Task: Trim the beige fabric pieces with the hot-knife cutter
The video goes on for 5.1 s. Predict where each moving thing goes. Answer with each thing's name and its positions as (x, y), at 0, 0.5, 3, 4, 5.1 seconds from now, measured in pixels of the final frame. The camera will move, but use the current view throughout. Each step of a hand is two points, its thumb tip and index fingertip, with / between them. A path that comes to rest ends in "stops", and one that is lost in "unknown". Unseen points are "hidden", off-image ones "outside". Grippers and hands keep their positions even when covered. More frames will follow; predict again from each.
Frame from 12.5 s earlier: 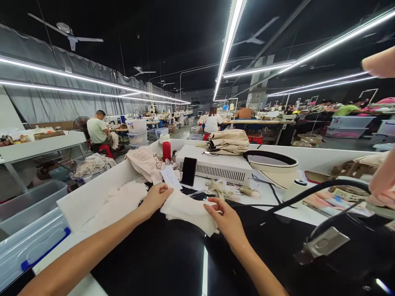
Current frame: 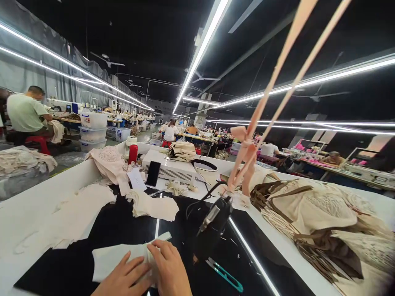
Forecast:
black hot-knife cutter: (214, 220) (214, 220) (209, 242) (201, 247) (197, 246)
beige fabric piece: (130, 259) (129, 263) (137, 263) (132, 266) (133, 263)
left hand: (146, 295)/(153, 278) outside/(155, 281) outside outside (157, 294)/(156, 295)
right hand: (159, 258)/(147, 249) (207, 236)/(231, 216) (191, 238)/(203, 223) (182, 253)/(194, 228) (177, 249)/(191, 228)

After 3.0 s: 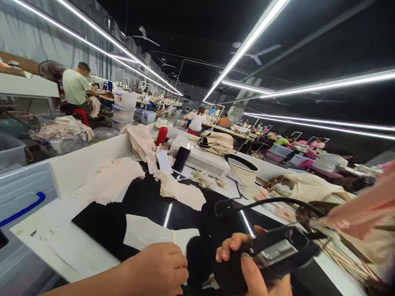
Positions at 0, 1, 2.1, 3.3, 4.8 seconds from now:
black hot-knife cutter: (270, 257) (267, 263) (259, 258) (261, 256) (258, 250)
left hand: (185, 287)/(177, 280) (179, 281)/(173, 280) (179, 272)/(178, 273) (178, 291)/(180, 278) (179, 286)/(181, 278)
right hand: (239, 242)/(253, 229) (231, 255)/(244, 232) (221, 248)/(238, 230) (222, 248)/(239, 230) (221, 241)/(239, 227)

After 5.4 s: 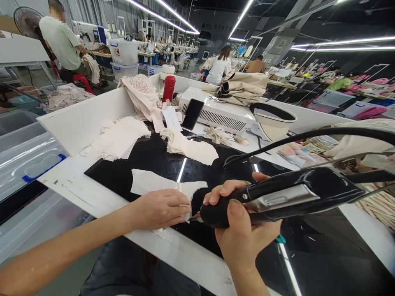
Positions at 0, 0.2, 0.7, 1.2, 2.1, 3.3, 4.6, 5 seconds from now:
black hot-knife cutter: (281, 198) (291, 206) (299, 178) (292, 178) (295, 186) (289, 177) (294, 181) (279, 182)
beige fabric piece: (167, 187) (167, 192) (160, 200) stops
left hand: (187, 220)/(191, 211) (181, 226)/(185, 220) (197, 215)/(204, 210) (196, 213)/(202, 206) (196, 212)/(204, 206) (188, 209)/(193, 207) stops
right hand: (226, 193)/(252, 177) (239, 195)/(264, 178) (257, 171)/(283, 163) (248, 173)/(280, 162) (251, 178)/(275, 170) (244, 172)/(270, 162) (247, 174)/(273, 164) (238, 177)/(263, 165)

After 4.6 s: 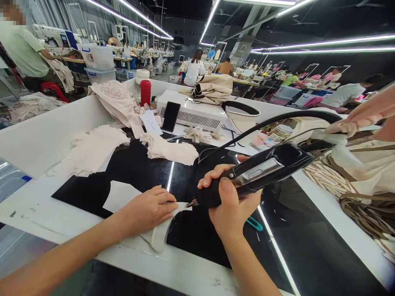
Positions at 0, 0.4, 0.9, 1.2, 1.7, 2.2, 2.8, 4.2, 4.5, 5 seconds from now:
black hot-knife cutter: (255, 173) (244, 176) (252, 179) (250, 177) (262, 188) (268, 203) (269, 212) (231, 174) (230, 174) (232, 180)
beige fabric piece: (143, 208) (143, 207) (143, 208) (142, 208) (148, 206) (149, 203) stops
left hand: (173, 213)/(179, 208) (173, 213)/(179, 208) (172, 212)/(178, 209) (171, 211)/(178, 205) (153, 217)/(173, 209) (155, 213)/(172, 214) (170, 240)/(175, 216) (170, 261)/(179, 222) (171, 253)/(176, 219) (168, 247)/(170, 220)
right hand: (217, 173)/(238, 159) (210, 176)/(231, 162) (217, 176)/(239, 163) (216, 176)/(237, 163) (220, 185)/(245, 172) (217, 196)/(248, 185) (211, 201)/(244, 187) (196, 174)/(218, 161) (194, 175)/(217, 163) (192, 179)/(217, 166)

